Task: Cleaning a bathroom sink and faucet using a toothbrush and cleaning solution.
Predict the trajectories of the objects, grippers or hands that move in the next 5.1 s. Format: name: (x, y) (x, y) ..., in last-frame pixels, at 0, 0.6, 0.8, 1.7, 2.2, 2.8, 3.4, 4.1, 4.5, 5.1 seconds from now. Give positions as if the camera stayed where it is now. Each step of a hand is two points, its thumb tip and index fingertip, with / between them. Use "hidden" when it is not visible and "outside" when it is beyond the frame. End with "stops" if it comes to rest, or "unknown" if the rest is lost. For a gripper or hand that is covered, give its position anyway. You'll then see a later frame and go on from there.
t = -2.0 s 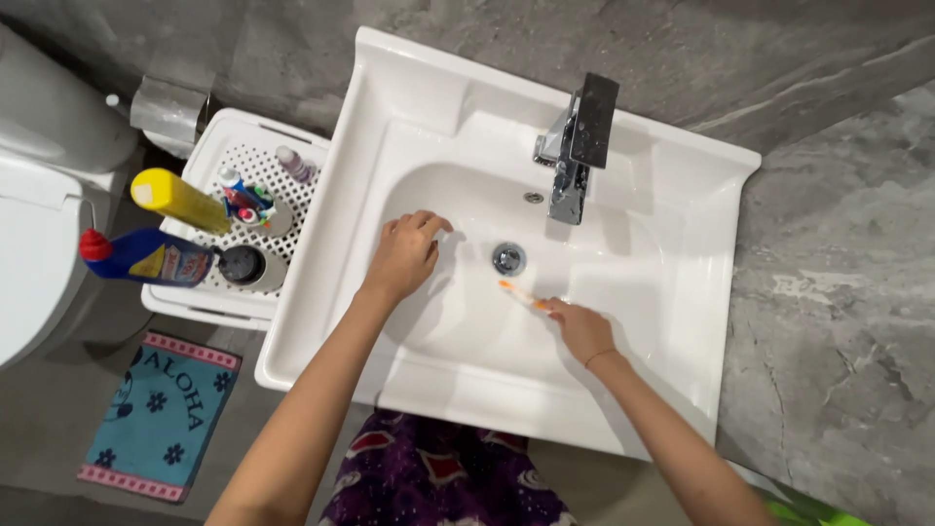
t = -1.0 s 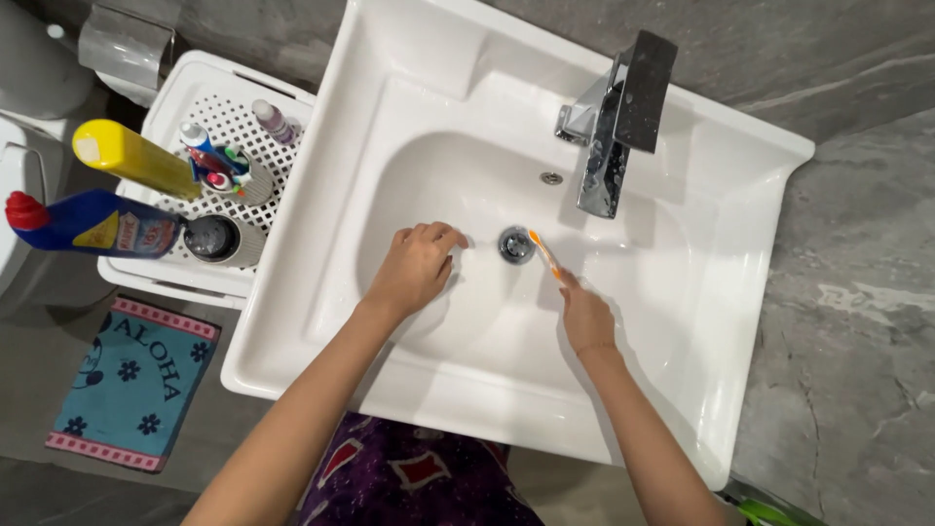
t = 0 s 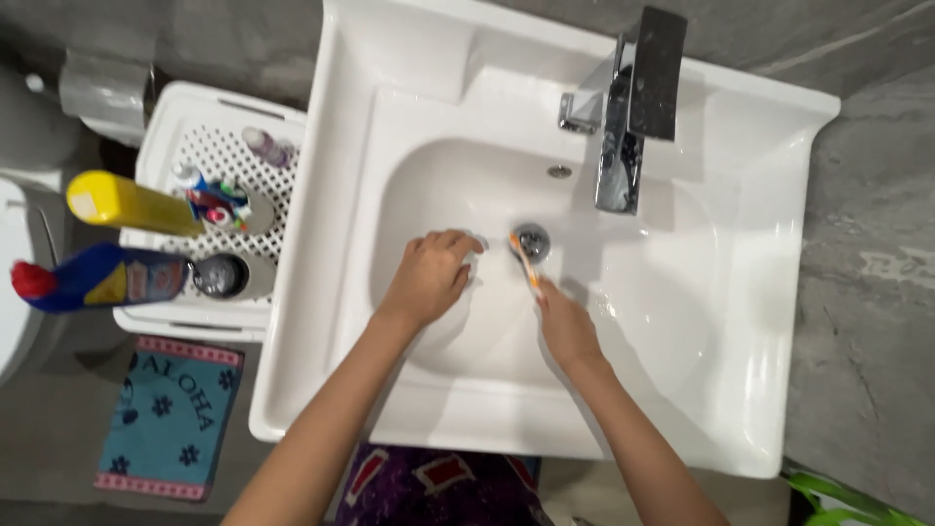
orange and white toothbrush: (533, 279) (565, 269) (568, 271) (554, 288) (530, 286) (536, 292) (565, 297) (507, 286) (517, 254) (491, 270)
left hand: (465, 268)/(477, 252) (468, 271)/(480, 255) (468, 271)/(481, 255) (455, 272)/(468, 256) (451, 271)/(463, 254) (455, 267)/(467, 250) (459, 272)/(469, 253) (456, 276)/(467, 257) (442, 271)/(447, 269) (440, 261)/(444, 255)
right hand: (542, 289)/(538, 279) (577, 292)/(575, 274) (582, 296)/(578, 277) (570, 309)/(561, 292) (539, 296)/(535, 289) (548, 301)/(543, 293) (587, 309)/(579, 293) (529, 296)/(524, 279) (520, 284)/(515, 273) (522, 291)/(501, 263)

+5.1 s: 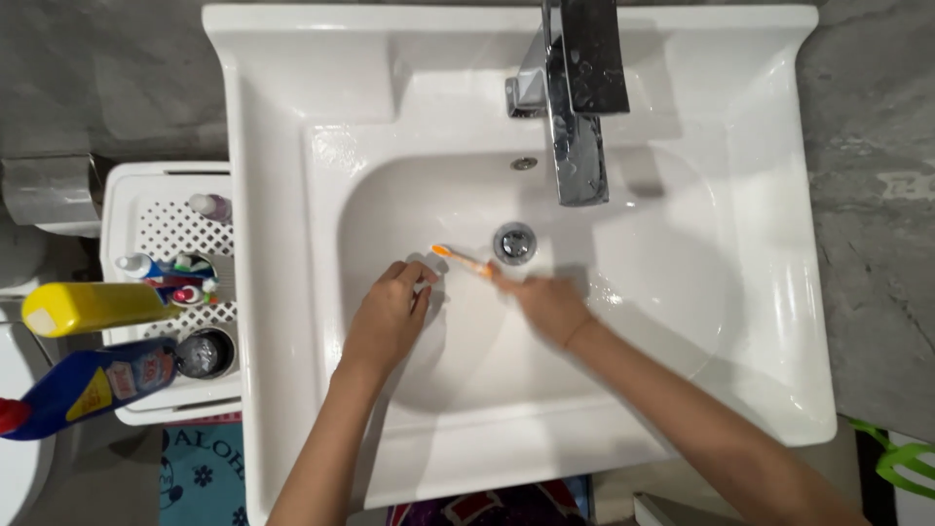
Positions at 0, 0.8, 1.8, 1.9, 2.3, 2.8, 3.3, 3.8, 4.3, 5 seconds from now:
orange and white toothbrush: (488, 272) (594, 238) (544, 332) (555, 287) (479, 346) (583, 313) (643, 264) (615, 311) (687, 241) (708, 250)
left hand: (425, 286)/(428, 277) (449, 274)/(456, 255) (442, 278)/(449, 259) (435, 282)/(444, 262) (410, 279)/(418, 260) (439, 292)/(448, 274) (477, 295)/(487, 278) (499, 292)/(513, 275) (493, 299)/(507, 282) (476, 304)/(489, 286)
right hand: (525, 287)/(497, 263) (617, 247)/(595, 234) (576, 333)/(556, 323) (569, 312)/(548, 300) (511, 331)/(492, 321) (611, 321)/(588, 306) (641, 290)/(628, 289) (649, 312)/(627, 304) (715, 275)/(696, 242) (749, 257)/(726, 246)

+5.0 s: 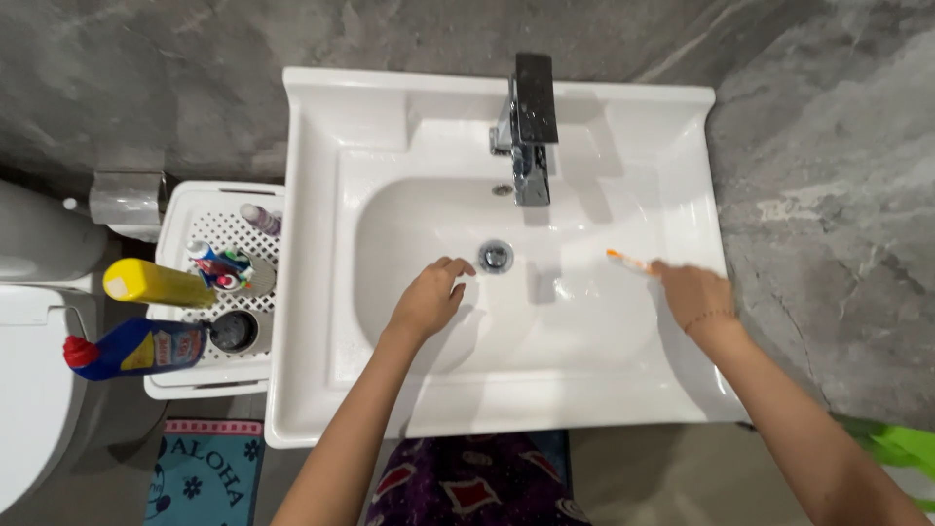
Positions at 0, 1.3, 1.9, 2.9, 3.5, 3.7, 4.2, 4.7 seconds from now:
orange and white toothbrush: (649, 267) (659, 270) (517, 295) (441, 261) (472, 281) (485, 267) (500, 262) (501, 270)
left hand: (459, 286)/(470, 274) (488, 281)/(499, 270) (520, 290)/(536, 288) (446, 244)/(454, 260) (491, 258)/(497, 268) (499, 260)/(507, 256) (518, 247)/(525, 243) (515, 253)/(519, 231)
right hand: (678, 271)/(663, 265) (677, 289)/(660, 276) (535, 320)/(528, 318) (553, 211)/(546, 193) (516, 217)/(503, 214) (532, 227)/(526, 213) (527, 229)/(526, 217) (524, 228)/(522, 213)

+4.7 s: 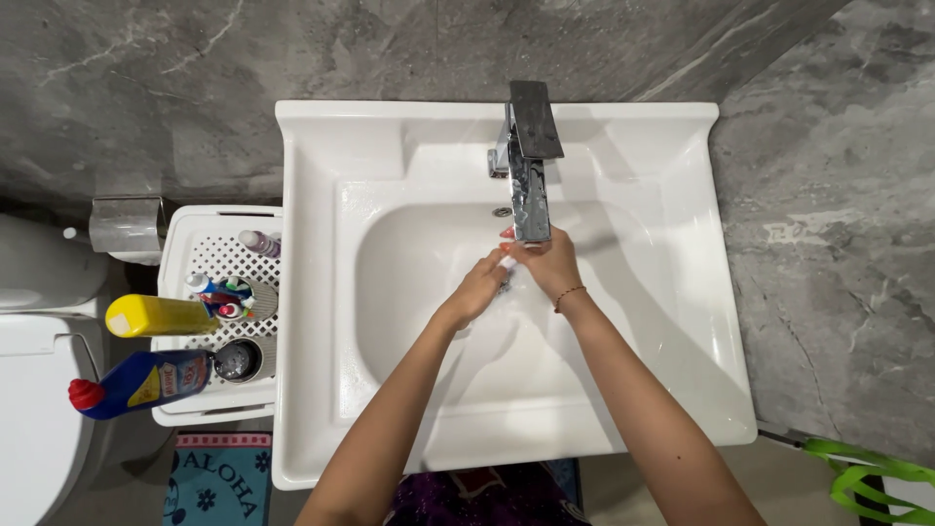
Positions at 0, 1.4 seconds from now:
left hand: (503, 270)/(506, 246) (504, 243)/(517, 243)
right hand: (508, 247)/(506, 232) (564, 194)/(554, 181)

